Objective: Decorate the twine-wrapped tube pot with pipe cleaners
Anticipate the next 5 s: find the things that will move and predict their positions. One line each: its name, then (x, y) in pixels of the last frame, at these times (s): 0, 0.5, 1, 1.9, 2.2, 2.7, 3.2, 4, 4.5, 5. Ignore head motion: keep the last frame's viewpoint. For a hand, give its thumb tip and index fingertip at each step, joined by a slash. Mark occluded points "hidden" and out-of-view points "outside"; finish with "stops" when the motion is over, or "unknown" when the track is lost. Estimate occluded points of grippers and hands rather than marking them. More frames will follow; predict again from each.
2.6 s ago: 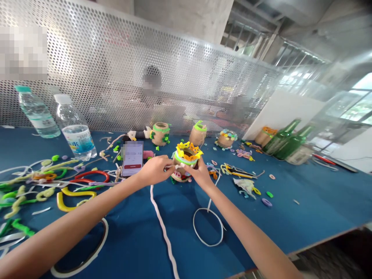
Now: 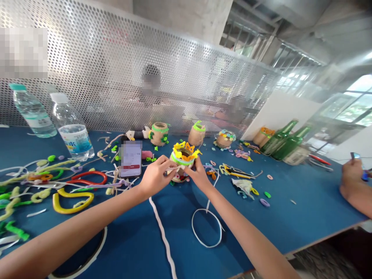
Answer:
left hand: (175, 167)/(175, 167) (175, 167)/(176, 168) (170, 166)/(173, 162) (172, 163)/(175, 161) (171, 163)/(173, 162) (170, 162)/(169, 157) (169, 164)/(171, 163) (175, 165)/(169, 163) (175, 169)/(173, 172) (178, 169)/(175, 174)

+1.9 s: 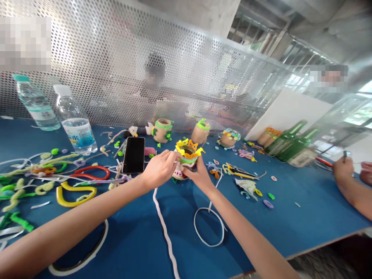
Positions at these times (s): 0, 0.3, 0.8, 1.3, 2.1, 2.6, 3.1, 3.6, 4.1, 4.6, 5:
left hand: (176, 161)/(179, 159) (176, 160)/(177, 159) (174, 160)/(173, 154) (173, 161)/(176, 161) (179, 163)/(173, 161) (179, 167)/(177, 170) (182, 168)/(179, 172) (184, 165)/(179, 171) (179, 170)/(180, 169) (178, 164)/(181, 164) (177, 162)/(180, 163)

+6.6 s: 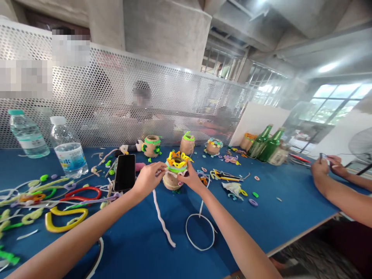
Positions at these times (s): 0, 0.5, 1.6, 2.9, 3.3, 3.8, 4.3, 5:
left hand: (163, 172)/(166, 169) (164, 175)/(166, 175) (168, 178)/(168, 177) (164, 173)/(167, 172) (165, 172)/(166, 173) (164, 172)/(166, 174) (168, 172)/(168, 166) (164, 172)/(165, 172)

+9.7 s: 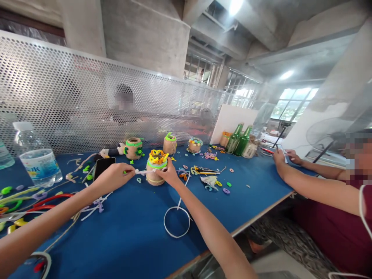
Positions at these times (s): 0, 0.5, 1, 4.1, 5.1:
long pale pink pipe cleaner: (139, 172) (135, 177) (142, 175) (144, 199) (128, 205)
left hand: (135, 172)/(135, 177) (132, 173)/(128, 179) (143, 169)/(134, 178) unknown
right hand: (154, 170)/(160, 159) (154, 170)/(160, 159) (158, 173)/(168, 154) (154, 171)/(161, 158) (154, 170)/(162, 161)

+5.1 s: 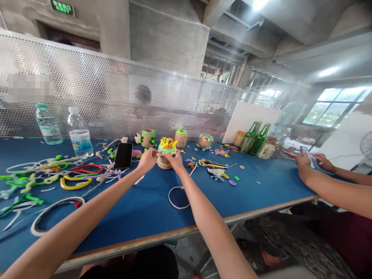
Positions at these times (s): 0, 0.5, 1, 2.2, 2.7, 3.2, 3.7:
long pale pink pipe cleaner: (141, 178) (133, 182) (132, 182) (132, 182) (159, 152) (157, 153) (157, 155)

